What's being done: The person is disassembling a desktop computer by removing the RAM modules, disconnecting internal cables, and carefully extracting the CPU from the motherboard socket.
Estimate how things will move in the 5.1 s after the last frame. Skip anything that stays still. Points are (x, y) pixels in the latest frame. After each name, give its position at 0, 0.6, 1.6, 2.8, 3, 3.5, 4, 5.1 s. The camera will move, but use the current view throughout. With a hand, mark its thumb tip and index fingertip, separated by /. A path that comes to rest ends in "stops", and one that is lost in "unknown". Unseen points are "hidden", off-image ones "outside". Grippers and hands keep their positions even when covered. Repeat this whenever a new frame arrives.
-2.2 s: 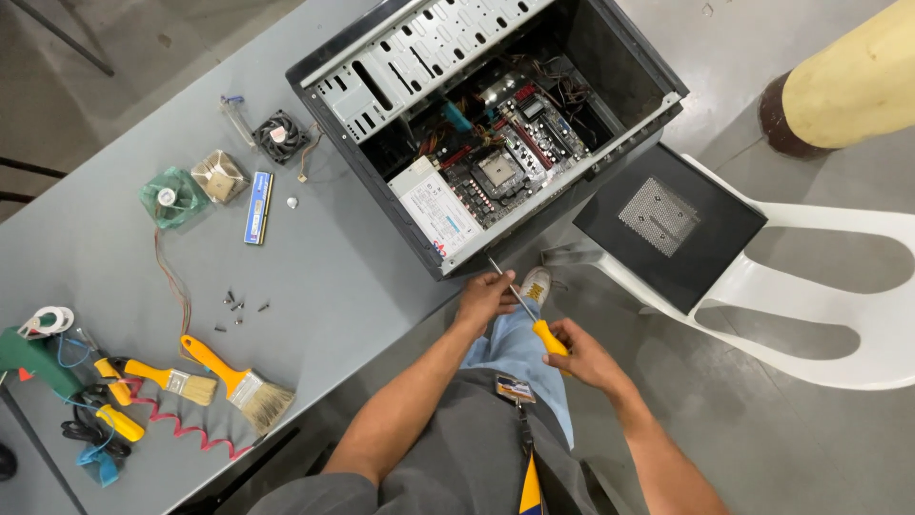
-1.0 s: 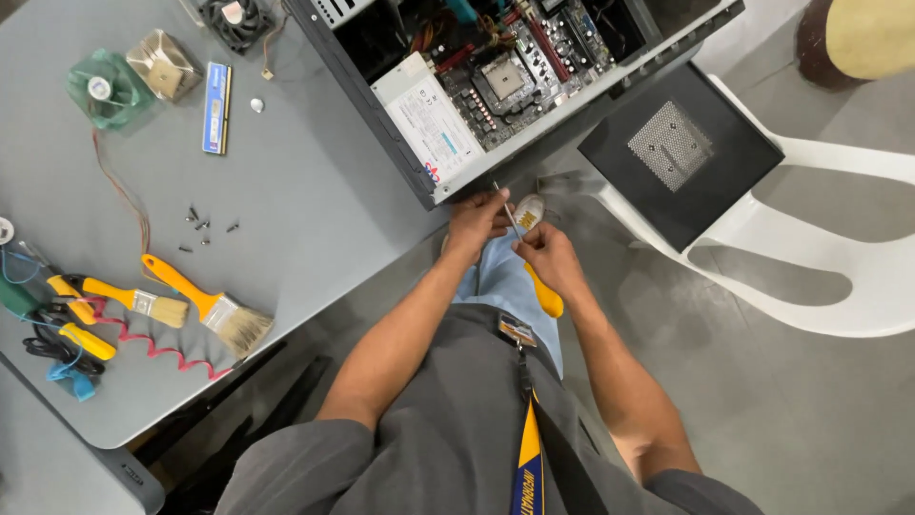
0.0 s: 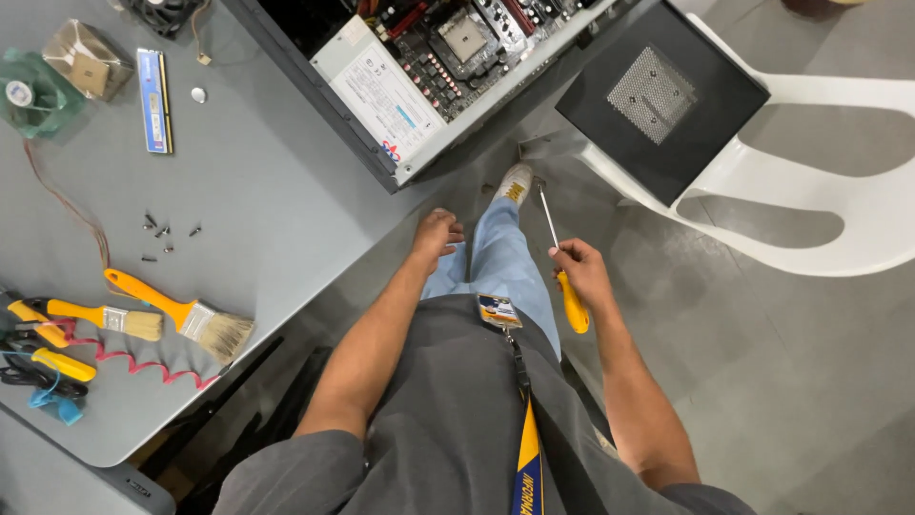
yellow-handled long screwdriver: (562, 273) (579, 294) (559, 228) (516, 235) (520, 250) (550, 258) (558, 257) (534, 256)
left hand: (454, 217)/(455, 216) (462, 248)/(460, 247) (487, 160)/(487, 159) (308, 193)/(302, 189) (293, 207)/(289, 206) (352, 246)/(315, 249) (453, 192)/(433, 174) (444, 173)/(448, 147)
right hand: (550, 252)/(550, 253) (572, 271)/(568, 275) (556, 215)/(554, 216) (501, 220)/(502, 224) (503, 238)/(506, 242) (533, 253)/(535, 254) (564, 275)/(550, 244) (539, 272)/(520, 249)

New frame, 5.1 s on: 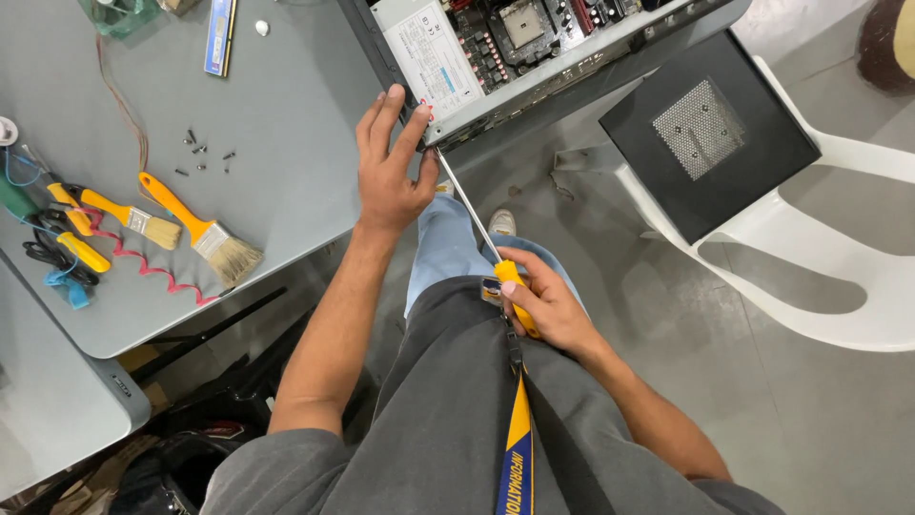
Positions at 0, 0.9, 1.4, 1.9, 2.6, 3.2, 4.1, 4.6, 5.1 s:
left hand: (421, 146)/(426, 112) (415, 154)/(427, 118) (427, 178)/(406, 148) (473, 200)/(476, 223) (407, 41)/outside (415, 36)/outside (410, 40)/outside (409, 49)/outside (411, 48)/outside
right hand: (504, 286)/(491, 254) (499, 282)/(485, 270) (486, 289)/(479, 253) (517, 287)/(484, 270) (513, 281)/(493, 290) (486, 293)/(490, 295) (483, 283)/(487, 252) (475, 274)/(486, 273) (480, 289)/(483, 266)

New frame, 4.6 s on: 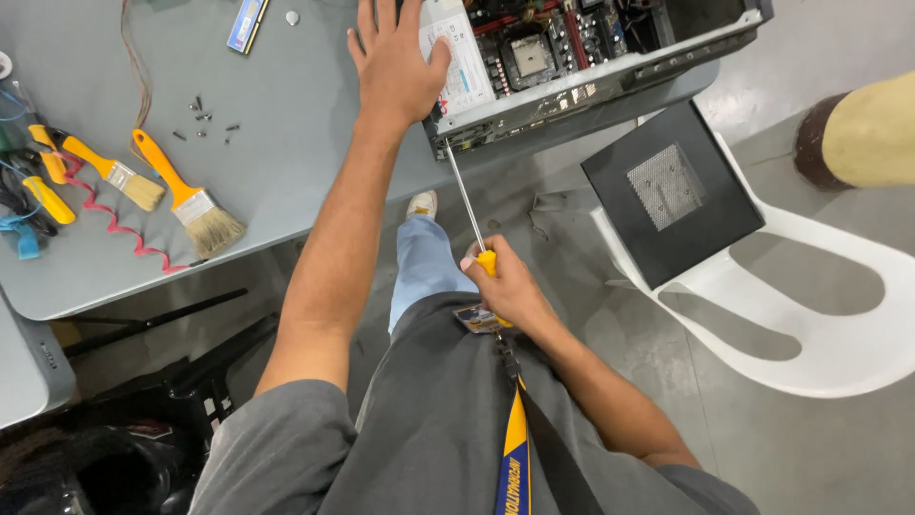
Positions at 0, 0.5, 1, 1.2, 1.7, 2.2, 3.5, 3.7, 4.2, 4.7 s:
yellow-handled long screwdriver: (485, 256) (489, 261) (479, 265) (480, 262) (483, 264) (488, 263) (487, 265) (488, 262) (466, 193) (451, 195)
left hand: (438, 41)/outside (440, 41)/outside (440, 43)/outside (440, 42)/outside (439, 45)/outside (444, 43)/outside (453, 43)/outside (453, 43)/outside (448, 45)/(423, 2) (452, 44)/(424, 8)
right hand: (465, 260)/(476, 263) (470, 273)/(474, 254) (471, 247)/(470, 257) (466, 231)/(467, 242) (473, 209)/(453, 218) (471, 210)/(464, 220) (471, 211)/(462, 217) (473, 208)/(465, 216) (445, 140)/(449, 152) (445, 143)/(454, 152)

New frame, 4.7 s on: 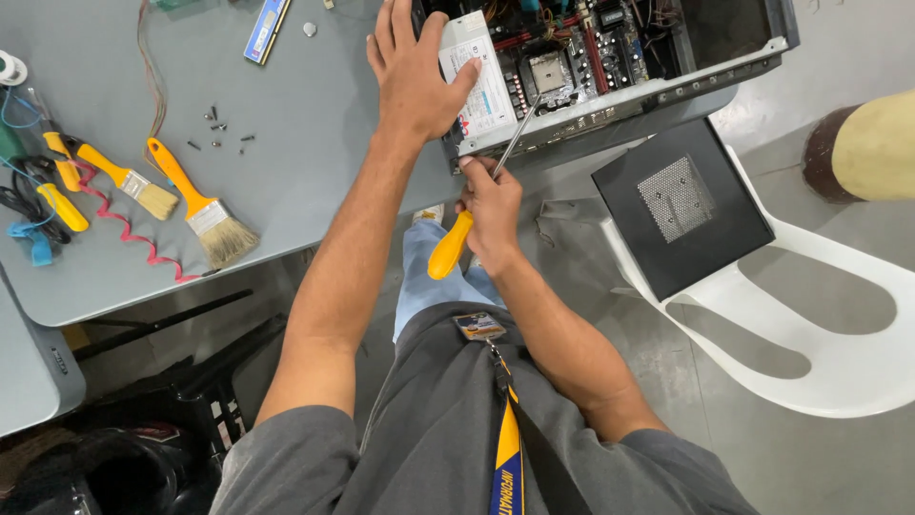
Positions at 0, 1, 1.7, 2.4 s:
yellow-handled long screwdriver: (469, 212) (470, 215) (482, 238) (426, 231)
left hand: (474, 62)/(446, 26) (471, 61)/(446, 26) (471, 62)/(443, 18) (363, 189)/(362, 180)
right hand: (464, 160)/(472, 170) (470, 162)/(466, 170) (477, 197)/(484, 206) (382, 194)/(386, 198)

